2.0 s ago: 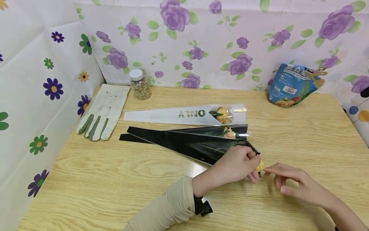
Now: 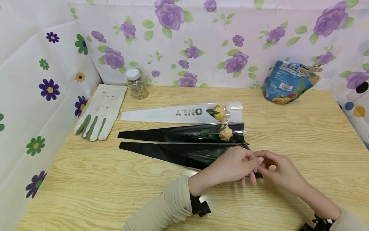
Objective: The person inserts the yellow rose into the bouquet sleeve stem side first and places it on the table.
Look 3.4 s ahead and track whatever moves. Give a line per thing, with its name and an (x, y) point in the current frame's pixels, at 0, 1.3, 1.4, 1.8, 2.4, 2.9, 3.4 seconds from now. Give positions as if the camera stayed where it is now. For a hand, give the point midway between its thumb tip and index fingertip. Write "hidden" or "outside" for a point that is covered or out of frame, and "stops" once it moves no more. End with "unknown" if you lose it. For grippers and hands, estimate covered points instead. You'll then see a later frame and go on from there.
yellow rose: hidden (243, 161) (243, 163) (240, 166) (238, 165) (237, 166) (239, 161)
black bouquet sleeve: (193, 156) (185, 152) (181, 151) (190, 160) (188, 162) (188, 163) hidden
left hand: (256, 165) (232, 159) (221, 155) (209, 157) (209, 160) (210, 162) unknown
right hand: (250, 162) (252, 159) (252, 159) (249, 153) (246, 156) (243, 159) unknown

